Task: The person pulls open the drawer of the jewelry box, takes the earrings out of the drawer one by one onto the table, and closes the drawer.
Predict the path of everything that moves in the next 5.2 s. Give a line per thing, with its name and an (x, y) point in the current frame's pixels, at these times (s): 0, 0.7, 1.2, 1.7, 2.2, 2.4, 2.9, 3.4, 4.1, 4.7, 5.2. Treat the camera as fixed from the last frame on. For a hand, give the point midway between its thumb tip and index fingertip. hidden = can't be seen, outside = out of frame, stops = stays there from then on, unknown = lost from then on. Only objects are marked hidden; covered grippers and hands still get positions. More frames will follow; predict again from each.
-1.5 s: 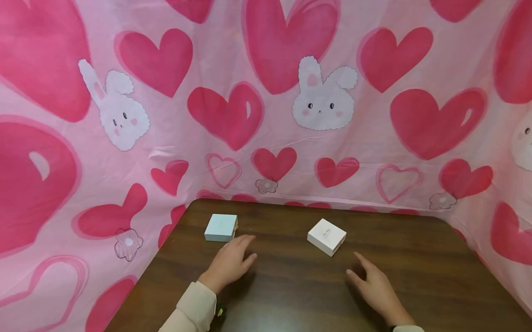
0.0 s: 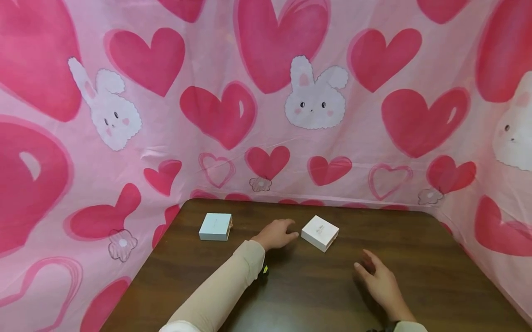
white jewelry box: (320, 232) (322, 232) (324, 234) (324, 237) (324, 242) (325, 244) (332, 250) (339, 257) (349, 264) (363, 271) (369, 273)
left hand: (297, 231) (313, 232) (314, 234) (313, 237) (316, 240) (317, 242) (323, 246) (329, 252) (338, 259) (352, 265) (358, 267)
right hand: (362, 259) (377, 260) (387, 257) (399, 255) (404, 259) (404, 261) (406, 264) (402, 267) (405, 269) (405, 271) (400, 268)

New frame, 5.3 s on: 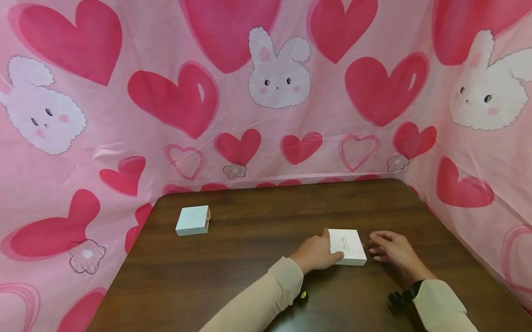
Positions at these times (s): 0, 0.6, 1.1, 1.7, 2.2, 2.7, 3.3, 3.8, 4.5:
white jewelry box: (347, 246) (351, 248) (357, 249) (364, 248) (370, 248) (367, 247) (362, 246) (357, 246) (356, 247)
left hand: (336, 243) (341, 244) (346, 244) (353, 246) (359, 247) (356, 246) (351, 246) (347, 249) (347, 250)
right hand: (374, 237) (371, 239) (373, 240) (380, 242) (384, 242) (383, 242) (377, 243) (372, 244) (371, 246)

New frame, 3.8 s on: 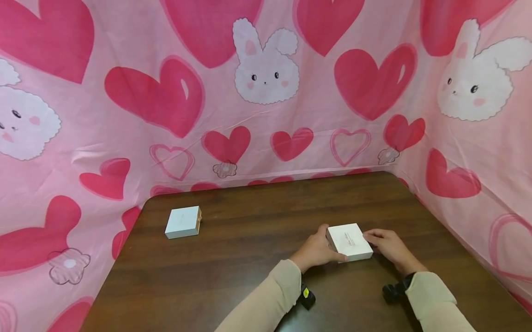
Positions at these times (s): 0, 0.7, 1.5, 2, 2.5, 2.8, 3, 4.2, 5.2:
right hand: (365, 238) (364, 241) (366, 242) (368, 243) (367, 244) (368, 243) (369, 244) (371, 244) (377, 242)

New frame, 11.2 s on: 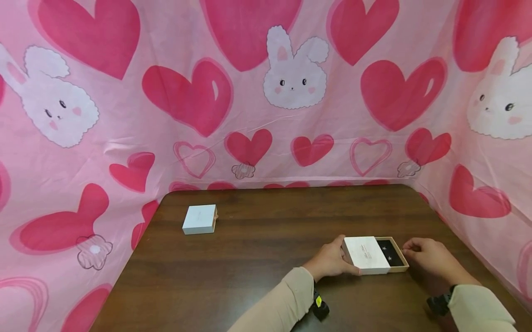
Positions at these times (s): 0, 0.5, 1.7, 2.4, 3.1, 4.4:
right hand: (407, 255) (406, 254) (397, 251) (392, 251) (387, 252) (387, 251)

